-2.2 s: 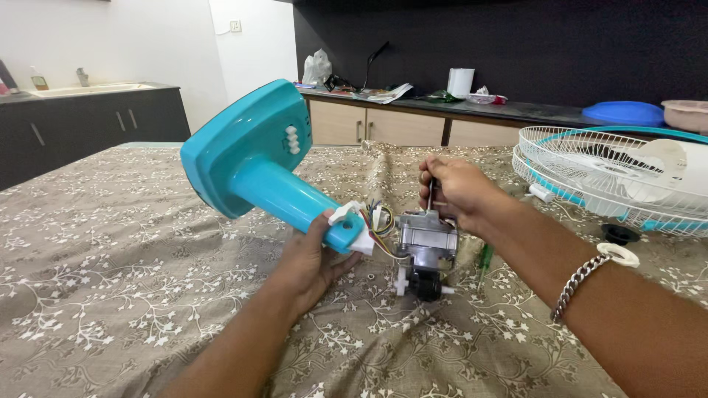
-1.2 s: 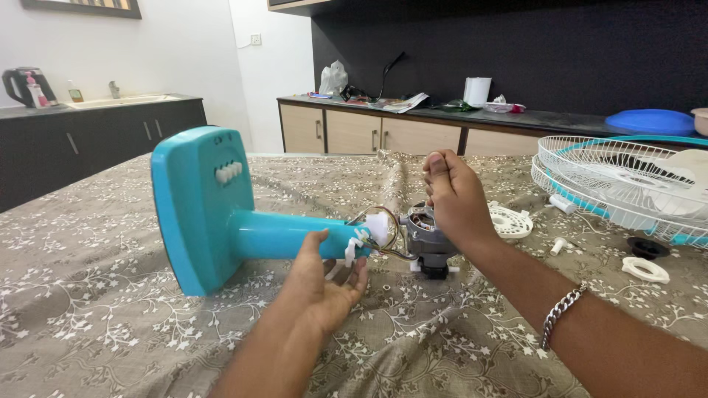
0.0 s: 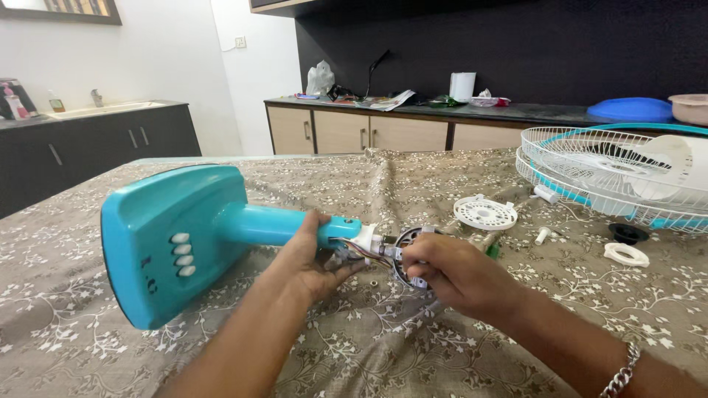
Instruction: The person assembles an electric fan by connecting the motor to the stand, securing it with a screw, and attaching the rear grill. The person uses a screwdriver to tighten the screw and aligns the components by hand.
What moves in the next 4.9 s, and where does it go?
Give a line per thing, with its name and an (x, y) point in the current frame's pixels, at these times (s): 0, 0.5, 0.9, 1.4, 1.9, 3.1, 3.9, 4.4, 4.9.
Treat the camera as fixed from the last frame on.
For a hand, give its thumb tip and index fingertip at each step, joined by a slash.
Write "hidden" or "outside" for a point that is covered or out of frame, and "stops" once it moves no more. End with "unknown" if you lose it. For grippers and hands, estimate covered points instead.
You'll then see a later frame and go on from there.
turquoise fan stand: (205, 234) (197, 239) (198, 238) (193, 231) (194, 224) (207, 222) (197, 215) (187, 222) (188, 220)
left hand: (321, 212)/(331, 225) (329, 215)/(331, 222) (334, 218)/(332, 218) (337, 222)/(341, 217) (333, 225)/(340, 217) (330, 216)/(342, 212) (326, 216)/(329, 216) (319, 221)/(327, 219) (323, 221)/(329, 222)
right hand: (413, 268)/(410, 265) (415, 303)/(423, 297) (394, 320)/(392, 305) (382, 314)/(382, 308) (388, 322)/(375, 314) (391, 232)/(393, 211) (407, 163)/(400, 184) (475, 253)/(474, 256) (487, 294)/(481, 291)

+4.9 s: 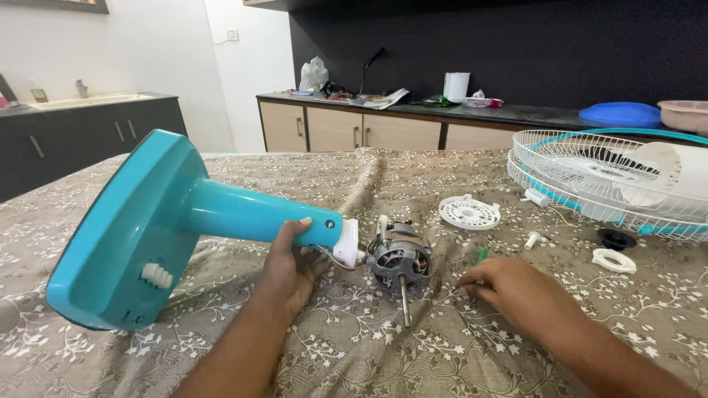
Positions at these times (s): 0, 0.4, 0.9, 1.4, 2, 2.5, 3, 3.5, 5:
small metal nut: hidden (474, 290) (375, 205) (334, 223) (335, 221) (335, 225) (337, 224) hidden hidden
right hand: (468, 296)/(463, 293) (473, 294)/(476, 293) (384, 209)/(379, 203) (338, 226)/(337, 216) (338, 223)/(334, 212) (333, 234)/(339, 221) (325, 238)/(336, 215) (324, 234)/(331, 209) (318, 231)/(333, 211)

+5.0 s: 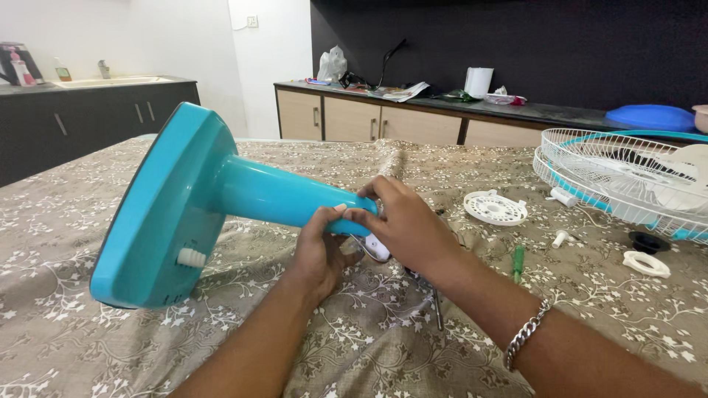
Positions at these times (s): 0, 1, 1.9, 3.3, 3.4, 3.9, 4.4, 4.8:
turquoise fan stand: (200, 197) (202, 199) (197, 197) (192, 199) (188, 202) (204, 164) (205, 218) (243, 205)
grey metal fan motor: (418, 273) (418, 273) (418, 273) (428, 234) (427, 230) (454, 243) (455, 236) (455, 247)
small metal nut: hidden (365, 212) hidden (356, 199) (354, 193) hidden hidden hidden
left hand: (336, 210)/(350, 208) (339, 210)/(352, 203) (336, 208)/(350, 204) (329, 196)/(331, 193) (322, 195)/(325, 196) (335, 191)/(338, 190) (315, 196)/(333, 194) (333, 206)/(339, 218)
right hand: (347, 215)/(362, 196) (368, 221)/(359, 195) (349, 213)/(361, 199) (430, 276)/(420, 268) (431, 260)/(423, 254) (475, 189)/(458, 213) (456, 175)/(428, 185) (439, 186)/(421, 203)

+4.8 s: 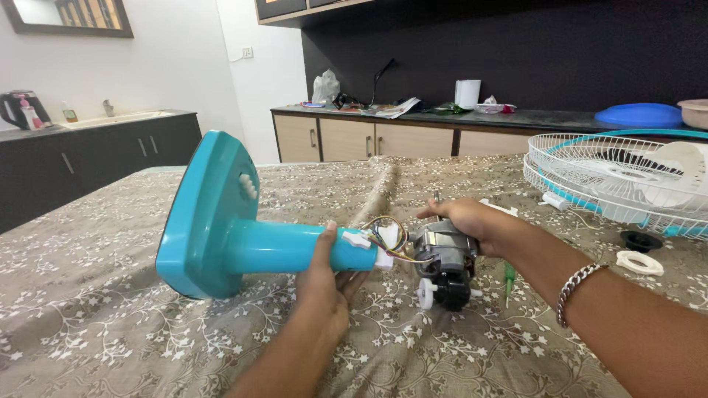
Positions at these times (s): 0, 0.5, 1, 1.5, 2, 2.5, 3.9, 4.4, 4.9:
turquoise fan stand: (243, 232) (251, 233) (252, 234) (249, 229) (247, 232) (248, 234) (250, 232) (248, 226) (244, 214)
grey metal fan motor: (445, 261) (439, 267) (443, 299) stops
green screwdriver: (509, 280) (509, 280) (509, 280) (509, 280) (504, 239) (502, 222) (366, 214) (385, 225) (391, 246)
left hand: (330, 227)/(337, 238) (336, 237)/(342, 246) (333, 233)/(348, 247) (327, 231)/(346, 240) (328, 236)/(341, 239) (329, 236)/(340, 238) (339, 239)/(346, 243) (340, 245)/(348, 242) (339, 249)/(345, 231)
right hand: (431, 201)/(416, 218) (415, 214)/(418, 222) (383, 258)/(384, 241) (395, 295)/(397, 286) (449, 234)/(467, 234) (499, 226)/(496, 235) (363, 197)/(368, 200) (392, 212)/(385, 213) (382, 245)/(370, 204)

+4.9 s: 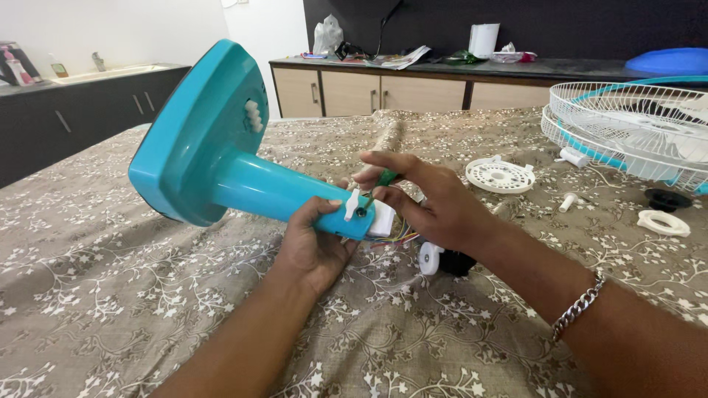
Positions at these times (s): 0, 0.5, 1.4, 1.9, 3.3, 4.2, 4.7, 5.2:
green screwdriver: (382, 182) (371, 185) (390, 177) (385, 180) (383, 167) (380, 169) stops
left hand: (334, 203)/(341, 184) (334, 201)/(344, 182) (334, 208)/(327, 182) (333, 208)/(325, 179) (334, 196)/(341, 183) stops
right hand: (380, 198)/(367, 151) (378, 191)/(360, 167) (377, 192)/(363, 153) (383, 194)/(367, 158) (375, 182)/(374, 152) (368, 188)/(368, 146) (372, 187)/(361, 153) (375, 179)/(358, 136)

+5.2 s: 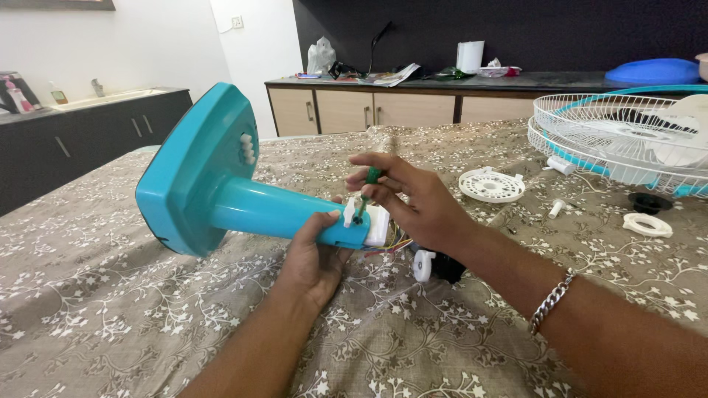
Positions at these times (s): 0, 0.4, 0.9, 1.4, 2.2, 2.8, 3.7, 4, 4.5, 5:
turquoise fan stand: (225, 193) (223, 194) (226, 193) (227, 195) (229, 196) (229, 195) (229, 198) (227, 200) (250, 195) (255, 188)
green screwdriver: (368, 186) (361, 188) (368, 182) (371, 185) (365, 185) (370, 180) (374, 182) (389, 182) (545, 165) (557, 237)
left hand: (332, 215)/(339, 201) (332, 216)/(339, 204) (333, 215)/(340, 203) (335, 216)/(339, 203) (336, 214)/(342, 204) (334, 215)/(341, 203) (333, 212)/(340, 207) (327, 209)/(328, 211) (333, 198)/(336, 203) (334, 195)/(340, 209)
right hand: (370, 195)/(352, 157) (366, 198)/(348, 170) (367, 192)/(359, 162) (374, 198)/(360, 157) (359, 192)/(362, 164) (375, 182)/(358, 159) (365, 186)/(372, 170) (380, 184)/(385, 173) (526, 145)/(533, 142) (532, 229)/(537, 217)

